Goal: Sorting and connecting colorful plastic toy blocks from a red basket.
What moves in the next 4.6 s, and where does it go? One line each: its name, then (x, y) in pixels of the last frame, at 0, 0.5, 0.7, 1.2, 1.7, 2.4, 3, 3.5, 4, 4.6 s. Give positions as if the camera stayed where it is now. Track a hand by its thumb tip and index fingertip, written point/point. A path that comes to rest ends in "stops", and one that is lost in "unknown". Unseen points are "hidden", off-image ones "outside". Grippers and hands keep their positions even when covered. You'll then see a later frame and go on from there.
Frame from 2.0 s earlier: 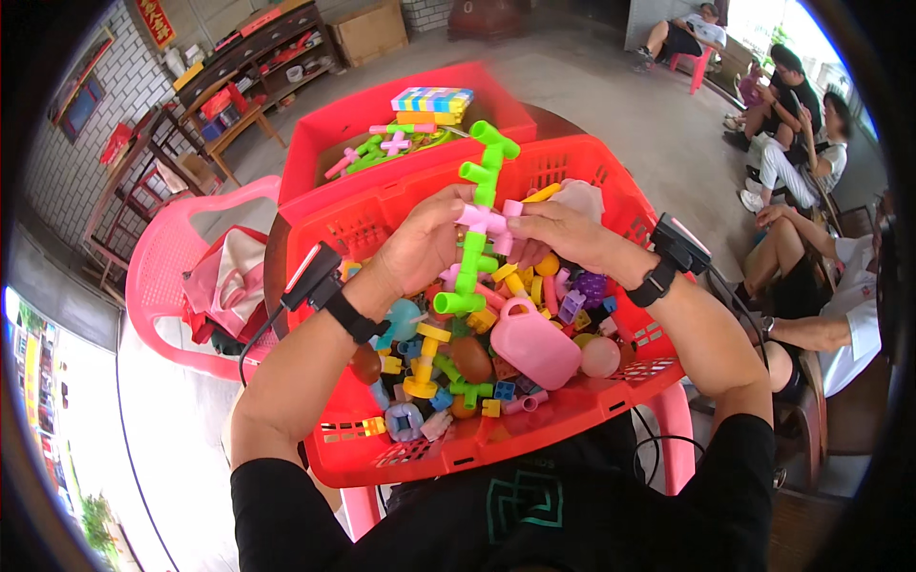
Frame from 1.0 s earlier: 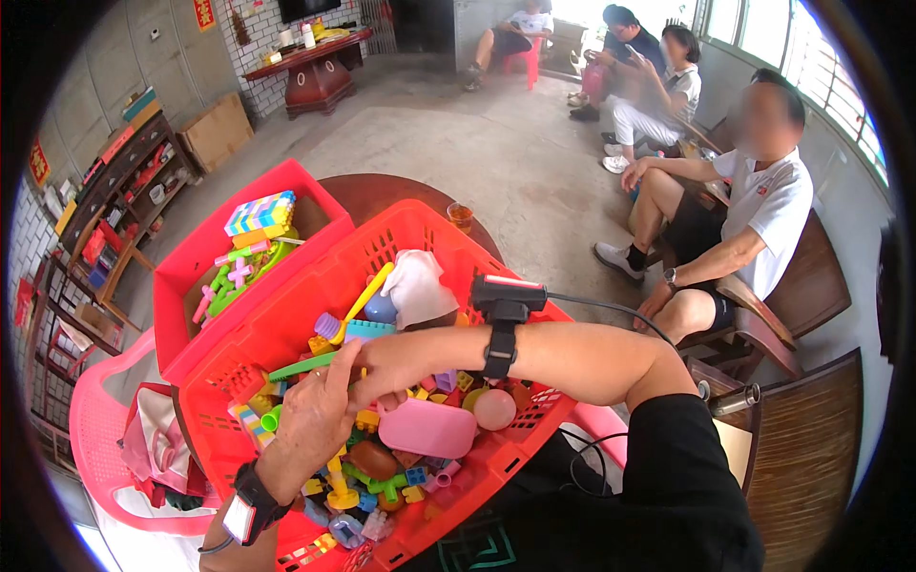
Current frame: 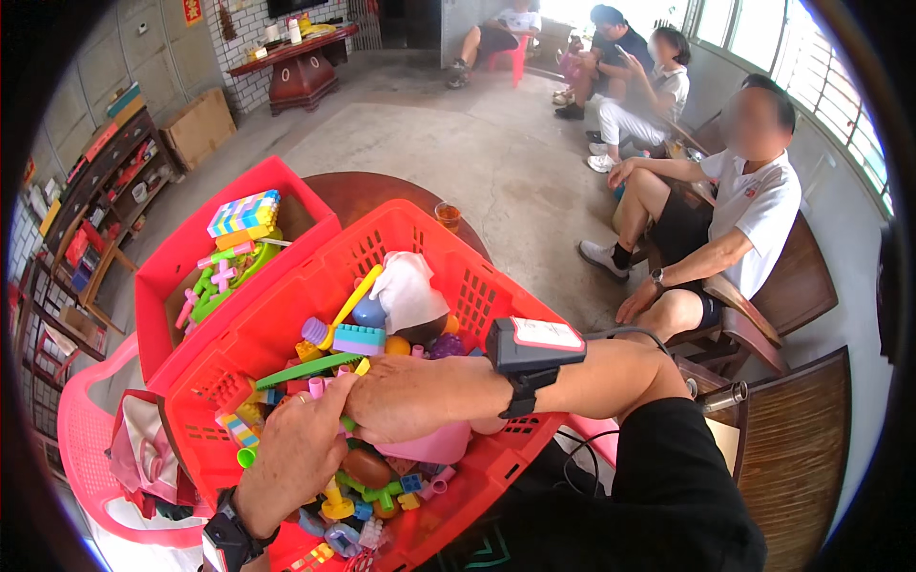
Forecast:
pink cross-shaped pipe connector: hidden (315, 387) (329, 372) (336, 361) (339, 384) (351, 375) (333, 353) (337, 367) (329, 371) (322, 374)
green branched pipe piece: hidden (340, 314) (359, 298) (359, 309) (361, 344) (372, 338) (369, 319) (370, 330) (354, 339) (353, 343)
green branched pipe piece: (248, 456) (313, 434) (311, 420) (309, 406) (310, 391) (313, 372) (277, 362) (290, 370) (280, 373) (276, 370)
left hand: (339, 439)/(349, 379) (310, 398)/(305, 355) (315, 381)/(308, 345) (319, 359)/(306, 313) (340, 375)/(331, 359) (315, 369)/(284, 302) (274, 343)/(291, 335) (289, 359)/(292, 349) (282, 362)/(280, 332) (276, 361)/(272, 333)
right hand: (365, 427)/(353, 411) (367, 343)/(346, 304) (365, 323)/(360, 295) (374, 326)/(359, 305) (371, 357)/(364, 338) (376, 350)/(374, 324) (374, 330)/(377, 311) (371, 343)/(372, 317) (362, 357)/(367, 330) (357, 363)/(362, 344)

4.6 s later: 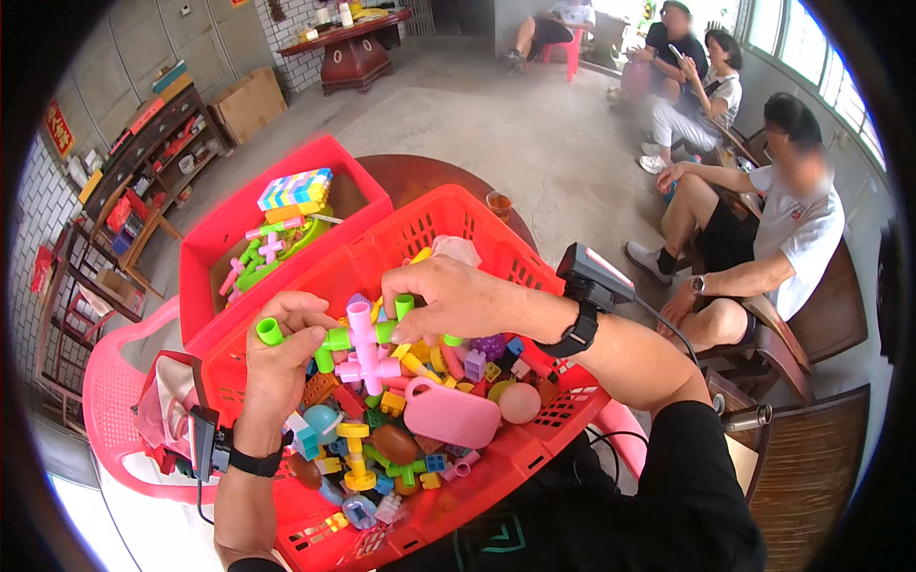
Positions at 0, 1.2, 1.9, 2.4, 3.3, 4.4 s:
pink cross-shaped pipe connector: (364, 347) (373, 341) (404, 331) (423, 319) (414, 377) (405, 308)
green branched pipe piece: (396, 320) (397, 315) hidden hidden hidden (456, 345)
green branched pipe piece: (318, 340) (327, 329) (343, 320) (354, 337) (367, 409) (361, 336)
lavender building block: hidden hidden hidden (290, 453) (389, 331) hidden
left hand: (319, 332)/(318, 304) (318, 301)/(335, 294) (355, 327)/(356, 303) (368, 350)/(366, 322) (387, 397)/(400, 370) (377, 361)/(373, 330)
right hand: (399, 340)/(406, 323) (398, 338)/(374, 288) (414, 322)/(370, 287) (420, 346)/(395, 312) (425, 395)/(414, 369) (416, 335)/(407, 322)

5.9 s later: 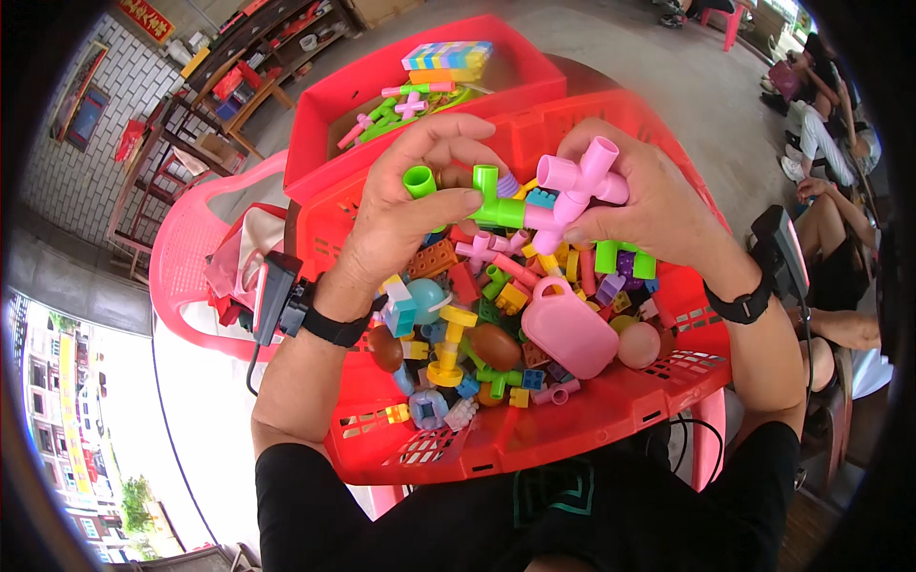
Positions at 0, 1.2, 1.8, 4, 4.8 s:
pink cross-shaped pipe connector: (577, 192) (575, 214) (568, 205) (350, 122) (350, 122)
green branched pipe piece: (624, 257) (622, 280) (617, 267) hidden hidden
green branched pipe piece: (479, 203) (502, 233) (505, 225) (389, 120) (389, 120)
lavender building block: hidden hidden hidden (530, 208) (507, 222)
left hand: (478, 200)/(483, 128) (513, 224)/(512, 184) (519, 217)/(515, 183) (484, 238)/(483, 201) (516, 257)/(509, 227)
right hand: (570, 227)/(573, 171) (560, 253)/(567, 199) (561, 243)/(570, 203) (542, 216)/(543, 200) (513, 239)/(522, 208)

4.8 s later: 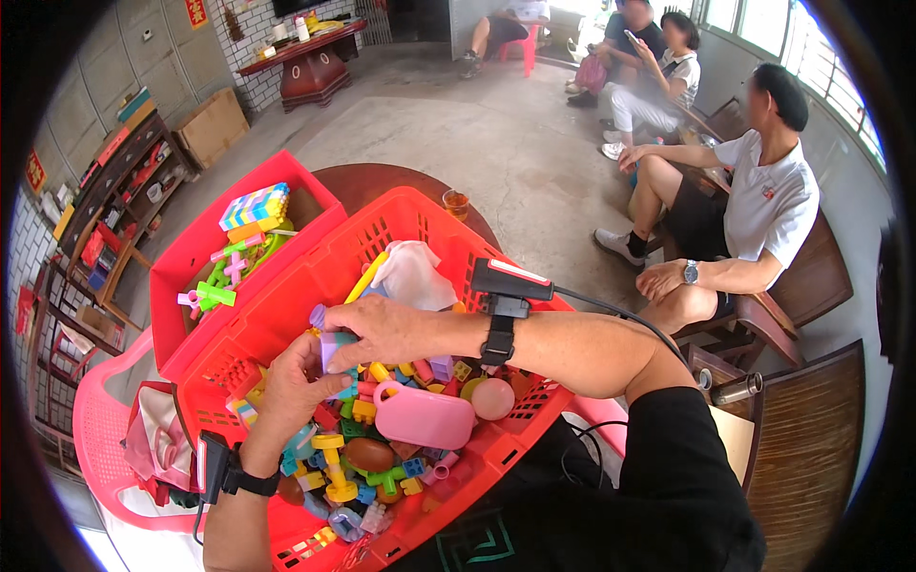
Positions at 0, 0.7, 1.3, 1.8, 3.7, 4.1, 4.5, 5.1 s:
lavender building block: (334, 350) (338, 350) (335, 355) (333, 349) (334, 344) (334, 341) (330, 339) (334, 377)
teal building block: (348, 347) (351, 347) (349, 358) (347, 352) (352, 341) (353, 329) (352, 330) (361, 369)
left hand: (349, 378)/(334, 355) (352, 378)/(338, 354) (348, 380)/(344, 350) (347, 377)/(340, 349) (352, 377)/(344, 344) (353, 362)/(331, 344) (351, 365)/(319, 343) (345, 390)/(340, 349)
right hand: (336, 367)/(338, 336) (339, 372)/(339, 335) (340, 374)/(343, 342) (339, 368)/(340, 339) (344, 365)/(343, 338) (347, 352)/(348, 323) (348, 356)/(353, 316) (359, 372)/(348, 351)

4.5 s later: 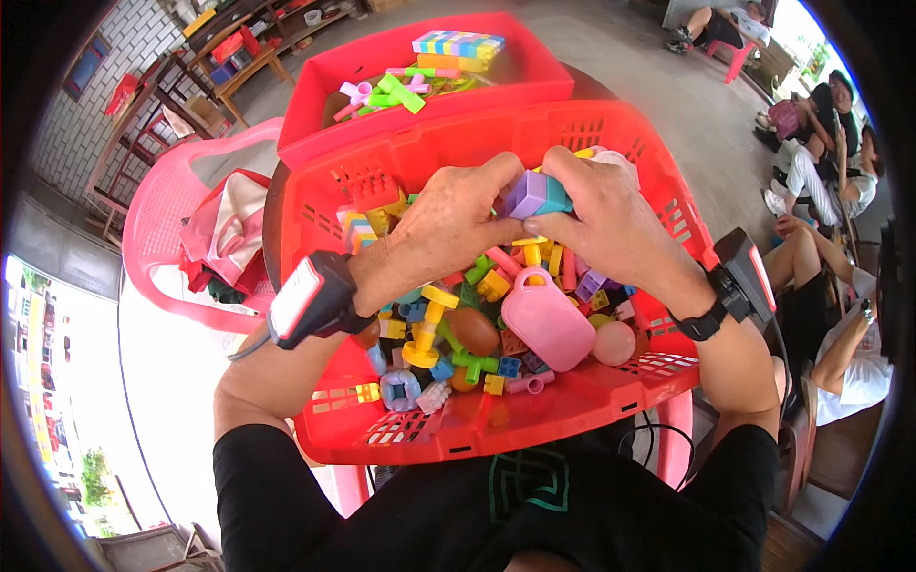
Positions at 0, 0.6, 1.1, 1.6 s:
lavender building block: (524, 194) (514, 232) (484, 156) (522, 192)
teal building block: (552, 197) (547, 239) (564, 198) (539, 219)
left hand: (529, 231)/(507, 192) (522, 251)/(533, 208) (482, 143)/(488, 131) (528, 211)/(524, 182)
right hand: (534, 220)/(562, 185) (547, 241)/(540, 215) (559, 196)/(557, 173) (535, 232)/(548, 196)

